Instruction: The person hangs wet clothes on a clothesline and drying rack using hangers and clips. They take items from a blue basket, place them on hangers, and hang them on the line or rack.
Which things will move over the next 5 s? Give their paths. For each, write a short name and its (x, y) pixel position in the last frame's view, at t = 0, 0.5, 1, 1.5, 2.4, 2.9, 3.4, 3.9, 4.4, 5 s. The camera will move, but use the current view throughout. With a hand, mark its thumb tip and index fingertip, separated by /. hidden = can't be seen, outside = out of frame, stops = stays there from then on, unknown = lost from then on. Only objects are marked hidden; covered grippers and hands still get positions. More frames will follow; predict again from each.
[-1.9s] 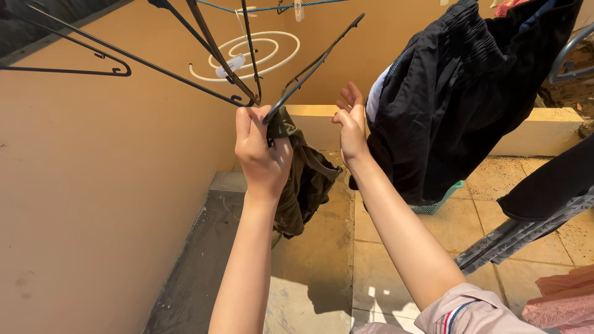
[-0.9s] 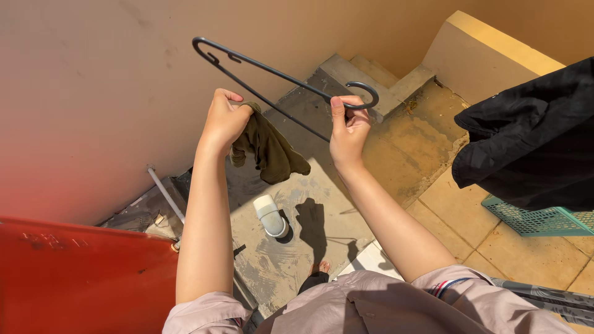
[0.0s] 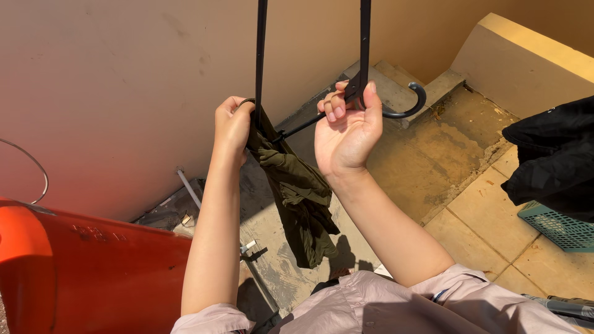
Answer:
olive green shirt: (295, 190) (278, 146) (286, 138) (287, 138) (295, 134) (299, 134) (298, 139) (316, 132) (339, 147) (322, 131)
black plastic hanger: (320, 79) (299, 82) (338, 67) (339, 73) (347, 61) (328, 69) (338, 68) (344, 68) (374, 76) (363, 88)
left hand: (250, 106)/(251, 109) (240, 78)/(233, 88) (245, 55)/(239, 57) (241, 43)/(233, 44) (252, 53)/(241, 46) (275, 47)/(275, 43) (276, 31)/(279, 20) (266, 69)/(258, 77) (321, 72)/(318, 76) (296, 53)/(303, 46)
right hand: (373, 85)/(346, 90) (337, 93)/(318, 112) (393, 64)/(361, 100) (393, 88)/(362, 112) (398, 62)/(376, 96) (373, 82)/(354, 116) (383, 71)/(360, 109) (408, 77)/(409, 103) (426, 89)/(403, 121) (404, 101)/(382, 130)

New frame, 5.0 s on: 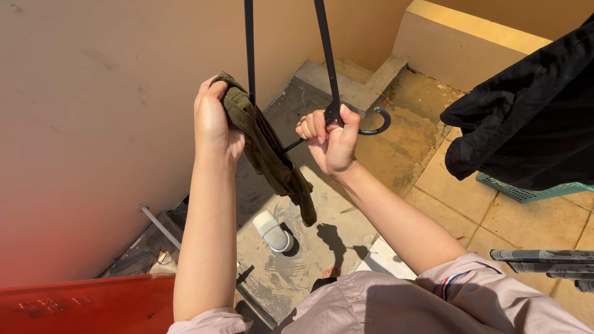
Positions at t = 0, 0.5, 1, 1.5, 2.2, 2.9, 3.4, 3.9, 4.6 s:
olive green shirt: (267, 153) (262, 155) (293, 163) (286, 180) (289, 168) (325, 190) (307, 173) (320, 167) (306, 167)
black plastic hanger: (299, 102) (276, 118) (307, 114) (303, 130) (304, 132) (332, 142) (350, 108) (338, 109) (271, 121)
left hand: (222, 80)/(227, 72) (183, 80)/(178, 70) (227, 138)/(231, 132) (214, 77)/(221, 84) (207, 81)/(199, 63) (282, 115)/(269, 123) (262, 140)/(258, 135) (310, 126)/(298, 134) (281, 108)/(268, 132)
right hand: (340, 109)/(327, 140) (317, 125)/(318, 148) (346, 107)/(350, 123) (339, 146)/(323, 154) (340, 141)/(334, 136) (324, 115)/(318, 114) (357, 70)/(363, 57) (333, 80)/(336, 63) (340, 109)/(337, 84)

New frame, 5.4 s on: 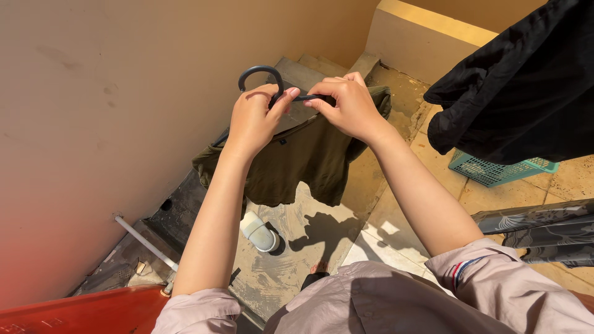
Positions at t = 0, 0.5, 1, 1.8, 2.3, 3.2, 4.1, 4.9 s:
olive green shirt: (297, 162) (303, 150) (313, 136) (431, 26) (399, 19) (391, 29) hidden hidden
black plastic hanger: (283, 98) (314, 62) (360, 12) outside outside hidden hidden hidden
left hand: (297, 91)/(282, 112) (237, 113)/(240, 112) (307, 79)/(289, 88) outside outside (219, 104)/(214, 97) (224, 35)/(225, 35) (305, 17)/(308, 21)
right hand: (309, 106)/(311, 99) (345, 58)/(342, 52) (382, 23)/outside outside outside (278, 97)/(273, 86) (258, 30)/(261, 26) (340, 22)/(345, 23)

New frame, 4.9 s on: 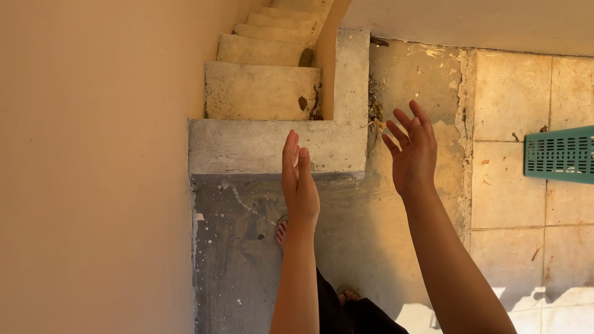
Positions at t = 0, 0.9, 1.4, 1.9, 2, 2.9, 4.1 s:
blue plastic laundry basket: (562, 155) (562, 155) outside outside stops
black shorts with white panels: hidden hidden outside outside outside outside (587, 146)
pale pinkish-white garment: hidden hidden hidden hidden hidden outside (578, 154)
left hand: (299, 150)/(291, 131) outside/(577, 90) outside (586, 153)/(582, 150) (573, 149)/(568, 146) outside (577, 149)/(579, 136)
right hand: (414, 118)/(410, 100) outside outside (587, 161)/(577, 157) (567, 157)/(555, 151) outside (577, 161)/(574, 159)

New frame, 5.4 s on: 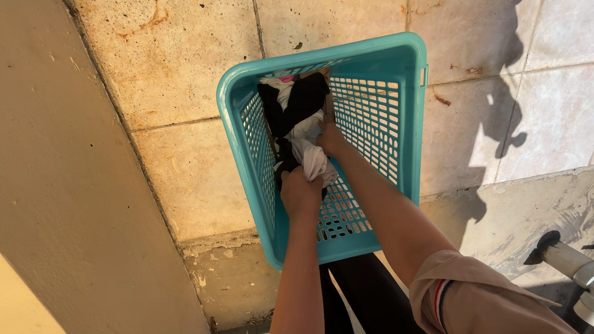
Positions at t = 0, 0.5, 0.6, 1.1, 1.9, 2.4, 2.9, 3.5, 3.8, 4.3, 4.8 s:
blue plastic laundry basket: (323, 148) (323, 148) (323, 148) (316, 151) (577, 253) outside outside outside outside stops
black shorts with white panels: (288, 162) (309, 135) (314, 142) (334, 169) (334, 169) (334, 169) (334, 169) outside outside hidden hidden
pale pinkish-white garment: (311, 156) (293, 159) (293, 165) outside stops
left hand: (318, 178)/(306, 173) (299, 165)/(303, 171) (319, 167)/(303, 179) (282, 207)/(240, 190) (569, 233)/(579, 215) outside outside outside outside unknown
right hand: (323, 134)/(318, 126) (328, 168)/(320, 167) (332, 182)/(324, 180) (390, 177)/(398, 165) (583, 286)/(589, 286) outside outside outside outside unknown

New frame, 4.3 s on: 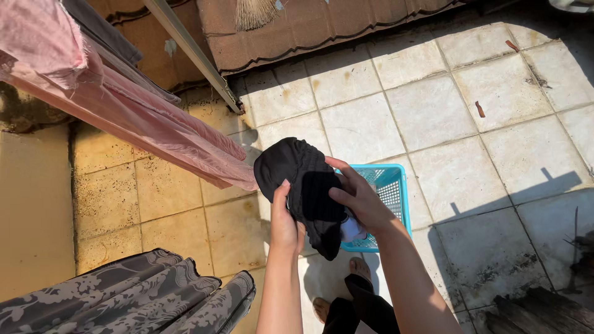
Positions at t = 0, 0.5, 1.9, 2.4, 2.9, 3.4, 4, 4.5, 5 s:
black shorts with white panels: (306, 190) (197, 293) outside outside outside outside outside (212, 246) (238, 293)
dark gray plastic hanger: hidden hidden hidden outside (129, 275) (80, 287) outside (158, 216) (193, 257)
left hand: (287, 185)/(298, 174) (205, 325)/(147, 278) unknown
right hand: (329, 192)/(326, 157) (160, 231)/(138, 209) outside (130, 256)/(155, 274) (178, 185)/(200, 254) (151, 218)/(185, 286) (158, 312)/(135, 285) (137, 156)/(161, 151) (184, 229)/(210, 208)

